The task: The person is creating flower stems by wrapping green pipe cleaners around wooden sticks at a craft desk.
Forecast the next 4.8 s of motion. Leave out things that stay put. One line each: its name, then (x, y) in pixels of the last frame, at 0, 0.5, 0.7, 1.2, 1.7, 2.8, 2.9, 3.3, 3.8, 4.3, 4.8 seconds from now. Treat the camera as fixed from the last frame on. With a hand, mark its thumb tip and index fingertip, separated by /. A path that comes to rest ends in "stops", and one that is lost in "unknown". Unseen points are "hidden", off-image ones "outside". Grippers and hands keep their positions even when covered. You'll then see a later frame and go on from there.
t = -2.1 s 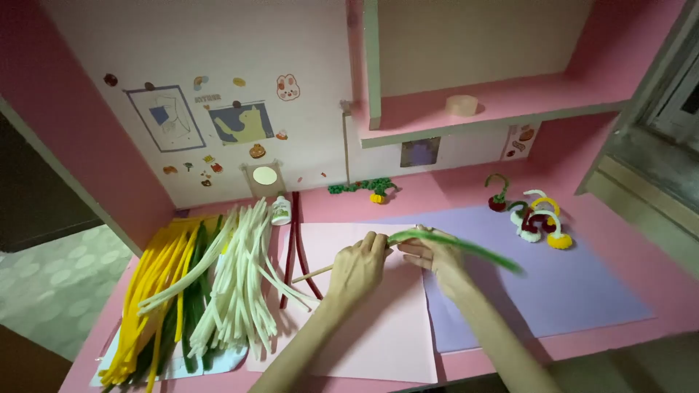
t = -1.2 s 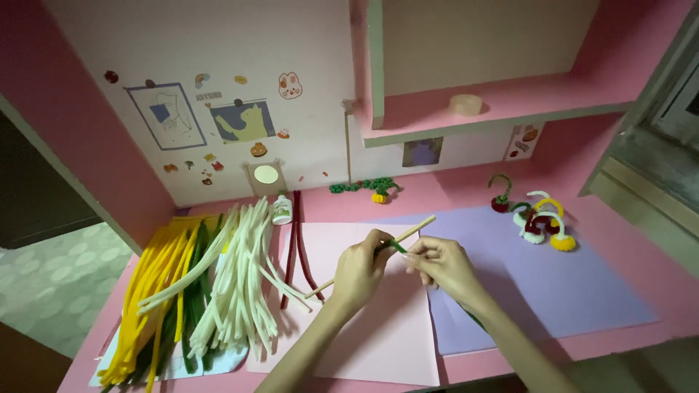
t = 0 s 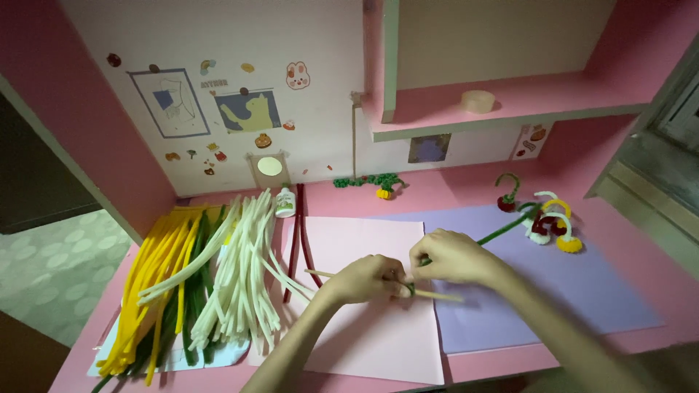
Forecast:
wooden stick: (387, 286) (371, 259) (378, 247) (388, 258) (390, 290) (371, 263) (371, 262) (376, 256) (389, 258) (390, 260) (388, 264)
green pipe cleaner: (472, 245) (480, 255) (459, 259) (419, 256) (438, 266) (441, 253) (441, 252) (438, 251) (411, 245) (411, 247) (405, 252)
left hand: (400, 289)/(404, 289) (396, 247)/(398, 248) (390, 240)/(396, 244) (395, 247)/(393, 257) (406, 286)/(401, 292) (396, 254)/(400, 249) (394, 250)/(399, 248) (392, 245)/(401, 242) (396, 247)/(407, 243) (398, 248)/(407, 250) (396, 250)/(403, 256)
right hand: (412, 277)/(423, 280) (420, 245)/(419, 252) (417, 245)/(414, 247) (414, 252)/(411, 257) (419, 280)/(422, 279) (420, 250)/(420, 253) (418, 248)/(418, 251) (418, 245)/(414, 244) (418, 248)/(416, 251) (418, 247)/(412, 251) (415, 252)/(406, 255)

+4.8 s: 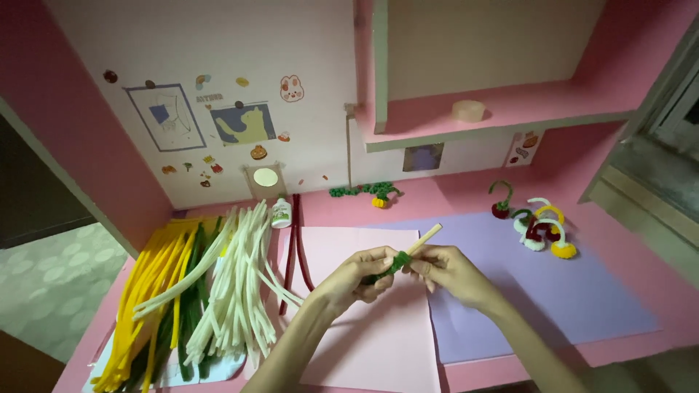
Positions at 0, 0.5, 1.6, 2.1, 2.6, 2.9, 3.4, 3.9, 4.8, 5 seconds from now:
wooden stick: (384, 274) (389, 293) (371, 283) (367, 269) (364, 262) (366, 259) (372, 263) (377, 266) (381, 290) (385, 300)
green pipe cleaner: (401, 261) (410, 288) (422, 268) (405, 254) (400, 248) (395, 243) (397, 245) (397, 248) (404, 282) (408, 297)
left hand: (392, 260)/(399, 265) (400, 287)/(402, 300) (397, 276)/(408, 279) (389, 262)/(393, 253) (385, 258)/(391, 247) (386, 252)/(390, 241) (386, 252)/(394, 247) (385, 253)/(393, 254) (395, 279)/(397, 287) (401, 291)/(403, 298)
right hand: (411, 261)/(402, 264) (415, 287)/(412, 293) (417, 267)/(418, 271) (412, 252)/(406, 255) (413, 249)/(402, 248) (416, 252)/(408, 248) (412, 251)/(405, 246) (409, 251)/(405, 247) (413, 286)/(417, 290) (415, 296)/(429, 299)

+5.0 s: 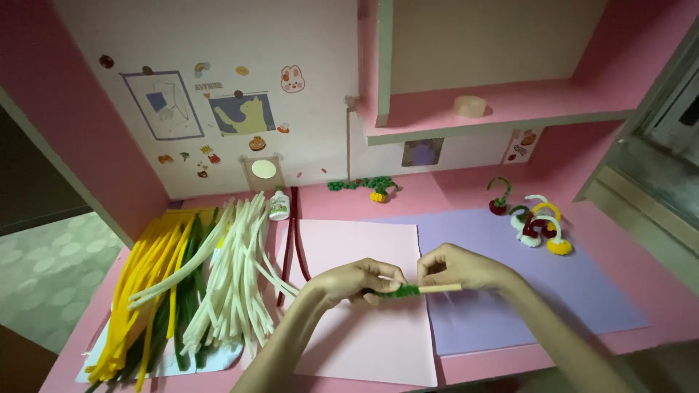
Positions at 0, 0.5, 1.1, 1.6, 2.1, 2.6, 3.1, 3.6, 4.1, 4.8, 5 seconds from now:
wooden stick: (382, 293) (379, 297) (366, 282) (364, 267) (362, 256) (369, 248) (373, 254) (378, 266) (383, 286) (374, 288) (368, 280)
green pipe cleaner: (405, 290) (405, 298) (401, 276) (402, 254) (396, 233) (393, 230) (394, 235) (398, 254) (408, 285) (408, 287) (405, 275)
left hand: (399, 284)/(401, 292) (393, 295)/(406, 299) (388, 282)/(399, 276) (388, 261)/(396, 253) (386, 243)/(393, 231) (382, 238)/(394, 226) (380, 240)/(398, 234) (388, 256)/(400, 260) (397, 281)/(405, 289) (394, 286)/(407, 287) (396, 275)/(408, 273)
right hand: (413, 290)/(426, 293) (410, 296)/(418, 290) (414, 268)/(416, 271) (416, 249)/(417, 253) (416, 235)/(415, 237) (413, 237)/(407, 235) (410, 242)/(405, 236) (411, 258)/(406, 257) (420, 281)/(420, 281) (419, 275)/(420, 280) (419, 264)/(421, 270)

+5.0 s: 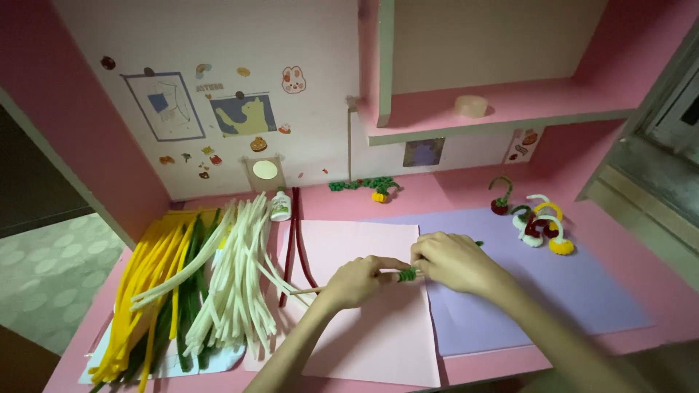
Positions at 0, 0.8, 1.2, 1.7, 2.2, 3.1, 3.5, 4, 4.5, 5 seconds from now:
wooden stick: (369, 281) (371, 256) (376, 253) (381, 268) (385, 287) (372, 289) (365, 276) (369, 260) (374, 254) (381, 269)
green pipe cleaner: (406, 275) (395, 236) (395, 235) (401, 251) (410, 283) (406, 290) (404, 263) (398, 239) (394, 236) (401, 256)
left hand: (397, 276)/(410, 273) (384, 243)/(401, 230) (380, 242)/(388, 242) (391, 253)/(387, 260) (398, 282)/(394, 287) (393, 289)/(394, 292) (389, 268)/(390, 269) (383, 245)/(389, 249) (380, 244)/(386, 253) (390, 255)/(389, 271)
right hand: (420, 264)/(422, 271) (416, 239)/(411, 240) (415, 237)/(409, 236) (415, 247)/(411, 252) (423, 280)/(424, 285) (426, 276)/(428, 285) (425, 258)/(423, 264) (420, 240)/(413, 237) (413, 238)/(414, 233) (417, 251)/(414, 246)

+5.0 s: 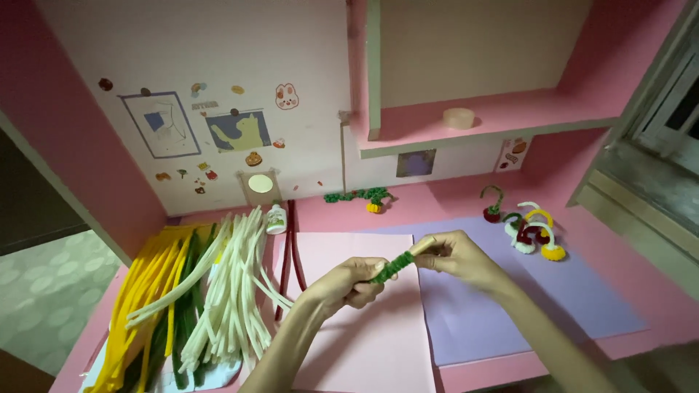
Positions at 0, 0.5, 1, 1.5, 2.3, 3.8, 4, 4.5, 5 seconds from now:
wooden stick: (375, 279) (378, 306) (367, 294) (365, 278) (373, 272) (371, 302) (368, 295) (372, 278) (372, 278)
green pipe cleaner: (394, 266) (407, 307) (407, 289) (401, 259) (393, 247) (409, 299) (407, 285) (399, 259) (395, 255)
left hand: (383, 266)/(383, 282) (398, 297)/(393, 313) (394, 286)/(393, 293) (385, 265)/(388, 269) (379, 254)/(389, 264) (392, 294)/(396, 306) (391, 284)/(396, 293) (385, 263)/(391, 272) (382, 259)/(390, 269)
right hand: (409, 261)/(407, 257) (428, 302)/(428, 302) (424, 284)/(426, 286) (423, 255)/(422, 256) (418, 239)/(412, 236) (427, 286)/(429, 289) (427, 276)/(429, 279) (423, 250)/(418, 248) (414, 244)/(410, 238)

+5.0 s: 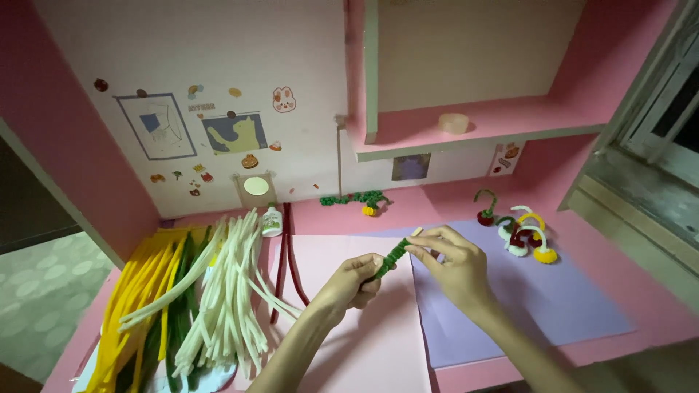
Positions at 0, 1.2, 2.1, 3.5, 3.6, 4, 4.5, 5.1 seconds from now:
wooden stick: (369, 281) (371, 273) (378, 264) (373, 261) (373, 265) (367, 248) (362, 261) (372, 260)
green pipe cleaner: (392, 258) (393, 244) (397, 245) (398, 244) (398, 246) (390, 245) (393, 243) (395, 248)
left hand: (379, 262)/(388, 272) (378, 255)/(389, 257) (376, 245)/(382, 264) (375, 263)/(373, 264) (369, 269)/(374, 268) (414, 264)/(411, 225) (396, 259)/(395, 242) (379, 268)/(374, 263)
right hand: (412, 247)/(408, 241) (409, 230)/(405, 234) (419, 226)/(418, 224) (421, 229)/(416, 230) (419, 228)/(415, 231) (418, 236)/(415, 241) (415, 233)/(411, 236) (417, 233)/(412, 234)

